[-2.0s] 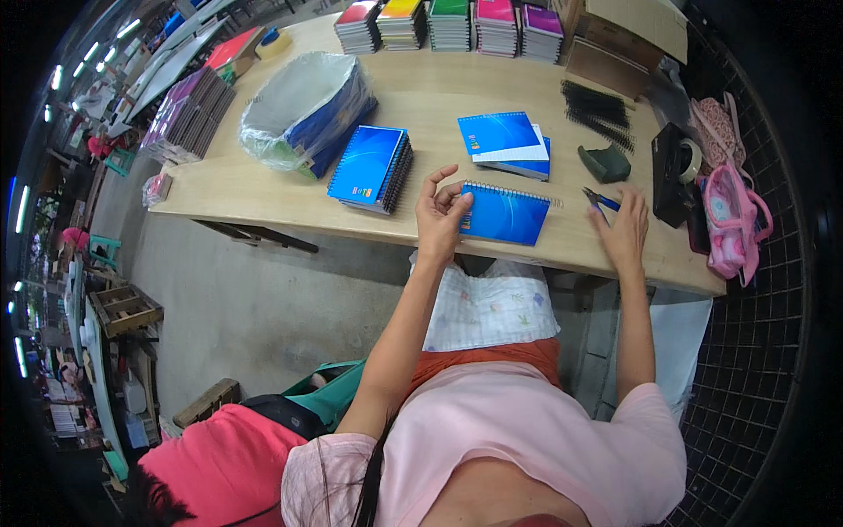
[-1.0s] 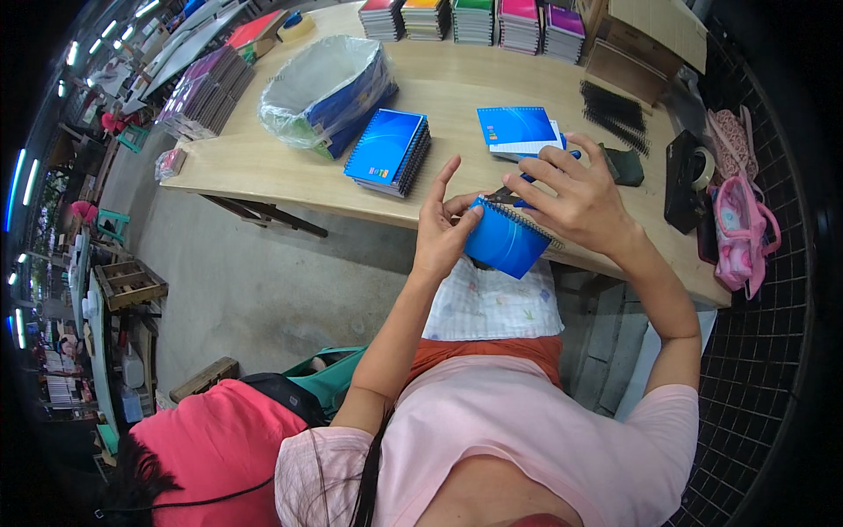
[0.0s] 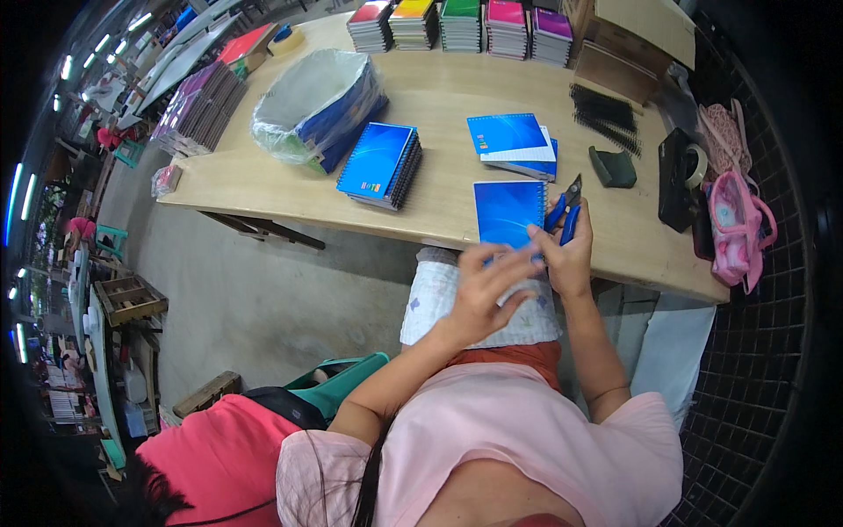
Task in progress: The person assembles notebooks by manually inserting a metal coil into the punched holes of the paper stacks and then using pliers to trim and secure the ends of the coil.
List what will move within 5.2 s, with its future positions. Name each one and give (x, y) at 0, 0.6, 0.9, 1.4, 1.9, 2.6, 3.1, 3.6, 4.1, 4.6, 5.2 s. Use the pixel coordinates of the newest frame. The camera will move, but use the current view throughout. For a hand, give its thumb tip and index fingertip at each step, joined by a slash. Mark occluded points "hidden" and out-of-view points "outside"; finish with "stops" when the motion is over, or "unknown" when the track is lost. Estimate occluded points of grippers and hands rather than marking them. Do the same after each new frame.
blue spiral notebook: (510, 215) (498, 264) (495, 264) (495, 263) (491, 267) (492, 267) (491, 263) (490, 256) (331, 72) (364, 91) (384, 154)
blue-handled cutting pliers: (569, 206) (533, 212) (521, 210) (519, 210) (519, 208) (519, 206) (527, 205) (522, 214) (612, 197) (591, 199) (589, 200)
left hand: (517, 277)/(535, 252) (486, 220)/(498, 195) (482, 223)/(493, 195) (482, 225)/(492, 196) (482, 222)/(485, 196) (483, 223)/(486, 197) (484, 223)/(482, 197) (481, 215)/(476, 193) (278, 63)/(264, 60) (301, 78)/(303, 68) (399, 199)/(403, 187)
right hand: (530, 226)/(551, 201) (533, 225)/(541, 193) (526, 222)/(530, 189) (529, 217)/(528, 190) (531, 214)/(530, 189) (530, 213)/(529, 186) (534, 214)/(535, 190) (527, 227)/(524, 200) (598, 209)/(603, 184) (580, 208)/(593, 180) (580, 205)/(593, 181)

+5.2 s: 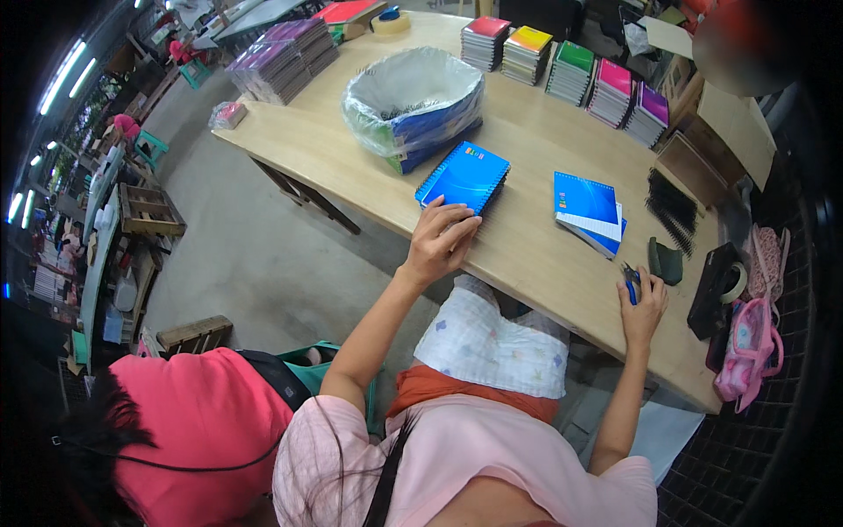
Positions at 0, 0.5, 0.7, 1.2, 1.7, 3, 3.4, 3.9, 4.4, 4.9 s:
left hand: (468, 228)/(478, 220) (385, 104)/(370, 83) (338, 64)/(331, 50) (396, 77)/(390, 44) (456, 278)/(447, 271) (433, 314)/(431, 308) (465, 289)/(459, 273) (415, 348)/(406, 321) (553, 200)/(534, 188) (574, 193)/(566, 180)
right hand: (623, 286)/(642, 267) (630, 286)/(647, 270) (635, 289)/(649, 275) (565, 352)/(571, 340) (561, 308)/(574, 304) (563, 362)/(567, 355) (560, 357)/(570, 357) (539, 394)/(541, 379) (622, 278)/(626, 270) (626, 301)/(637, 288)

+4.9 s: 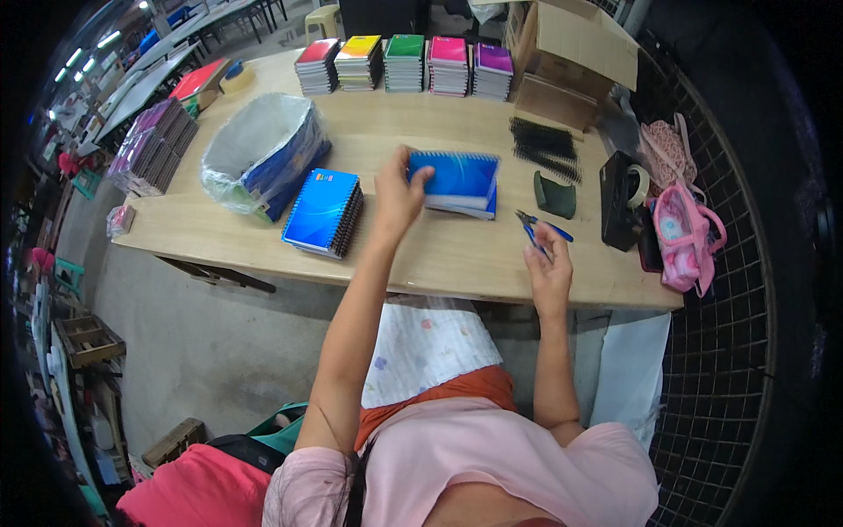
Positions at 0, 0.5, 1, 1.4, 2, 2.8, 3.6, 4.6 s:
blue spiral notebook: (454, 178) (469, 235) (457, 222) (446, 226) (448, 231) (446, 228) (444, 230) (449, 240)
dark green rubber pad: (555, 196) (555, 196) (555, 196) (555, 196) (555, 196) (555, 196) (555, 196) (494, 235)
black metal spiral coil: hidden hidden hidden (556, 162) (516, 223) (512, 230) (528, 233) (513, 263)
left hand: (427, 173)/(415, 165) (450, 234)/(459, 214) (440, 223)/(439, 206) (434, 226)/(429, 213) (434, 224)/(427, 220) (435, 224)/(427, 217) (435, 224)/(427, 217) (450, 239)/(433, 225)
right hand: (522, 250)/(529, 233) (494, 226)/(492, 224) (543, 161)/(547, 152) (552, 147)/(550, 128) (500, 225)/(495, 212) (489, 234)/(492, 219) (476, 232)/(480, 219) (500, 225)/(494, 228)

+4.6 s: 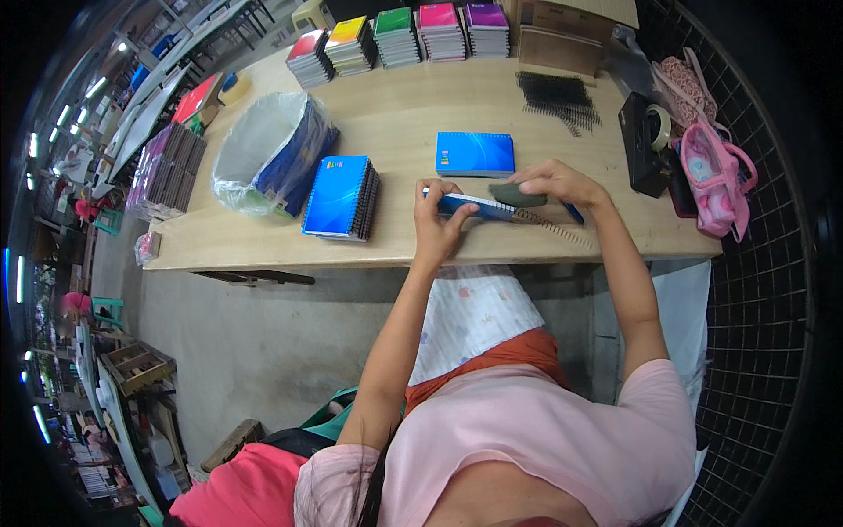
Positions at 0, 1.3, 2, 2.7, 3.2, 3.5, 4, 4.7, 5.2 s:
blue spiral notebook: (473, 207) (481, 228) (484, 229) (487, 242) (480, 255) (478, 263) (476, 262) (492, 277) (483, 285)
blue-handled cutting pliers: (570, 208) (570, 208) (570, 208) (557, 184) (499, 204) (479, 217) (485, 226) (520, 241) (511, 236)
dark green rubber pad: (518, 195) (491, 207) (479, 189) (578, 149) stops
black metal spiral coil: (543, 223) (485, 225) (494, 222) (494, 221) (488, 236) (486, 242) (483, 240) (502, 250) (497, 270)
left hand: (475, 206)/(455, 194) (447, 206)/(442, 195) (450, 209)/(435, 190) (447, 225)/(420, 195) (450, 233)/(420, 194) (450, 237)/(418, 198) (448, 234)/(412, 199) (482, 245)/(478, 211) (468, 250)/(465, 211)
right hand: (523, 184)/(518, 188) (510, 184)/(496, 189) (488, 181)/(477, 190) (560, 200)/(572, 175) (512, 218)/(504, 179) (497, 227)/(478, 202) (500, 238)/(491, 216) (497, 265)/(512, 225) (519, 246)/(519, 210)

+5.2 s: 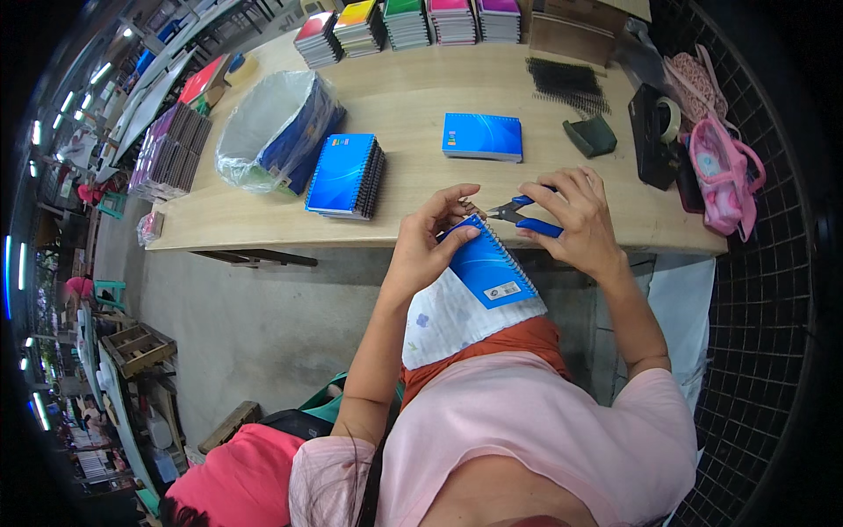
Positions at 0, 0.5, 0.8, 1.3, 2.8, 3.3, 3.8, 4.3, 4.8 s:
blue spiral notebook: (489, 266) (484, 268) (484, 269) (487, 260) (476, 239) (272, 118) (372, 234) (361, 168) (342, 171)
blue-handled cutting pliers: (519, 215) (507, 212) (510, 210) (519, 203) (538, 201) (581, 212) (558, 179) (583, 169) (583, 169)
black metal spiral coil: (503, 252) (500, 254) (501, 256) (503, 249) (490, 217) (267, 97) (348, 240) (332, 169) (320, 171)
left hand: (475, 230)/(473, 190) (475, 234)/(470, 192) (477, 234)/(473, 192) (478, 230)/(471, 194) (442, 194)/(427, 169) (235, 110)/(231, 101) (307, 173)/(326, 171) (332, 164)/(325, 143) (325, 152)/(315, 136)
right hand: (526, 229)/(528, 191) (518, 223)/(515, 188) (521, 222)/(519, 188) (529, 212)/(522, 179) (533, 225)/(528, 187) (570, 224)/(570, 195) (534, 208)/(542, 164) (454, 213)/(466, 153) (502, 221)/(506, 186)

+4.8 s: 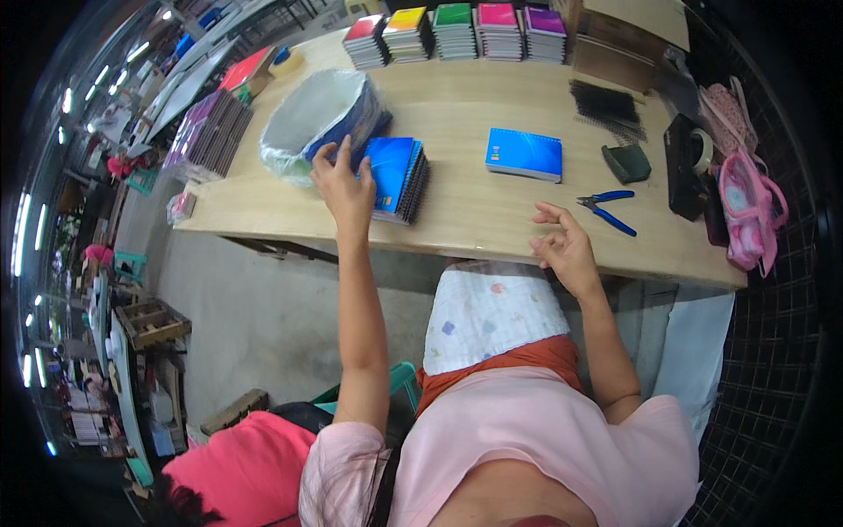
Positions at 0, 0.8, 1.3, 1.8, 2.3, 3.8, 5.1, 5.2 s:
blue spiral notebook: (524, 153) (507, 153) (515, 197) (516, 196) (516, 198) (516, 202) (538, 222) (539, 222)
dark green rubber pad: (627, 162) (627, 162) (627, 162) (627, 162) (627, 162) (627, 162) (561, 206) (572, 191)
black metal spiral coil: hidden (603, 113) (581, 190) (582, 188) (583, 198) (577, 207) (582, 241) (583, 237)
left hand: (373, 153)/(364, 136) (466, 145)/(462, 124) (493, 192)/(495, 185) (497, 191)/(497, 184) (499, 191)/(498, 185) (497, 194)/(496, 187) (540, 222)/(513, 198) (542, 223)/(514, 197)
right hand: (539, 239)/(545, 205) (588, 110)/(587, 100) (571, 191)/(565, 182) (571, 190)/(567, 182) (570, 201)/(566, 191) (557, 180)/(567, 162) (574, 207)/(557, 194) (571, 203)/(557, 189)

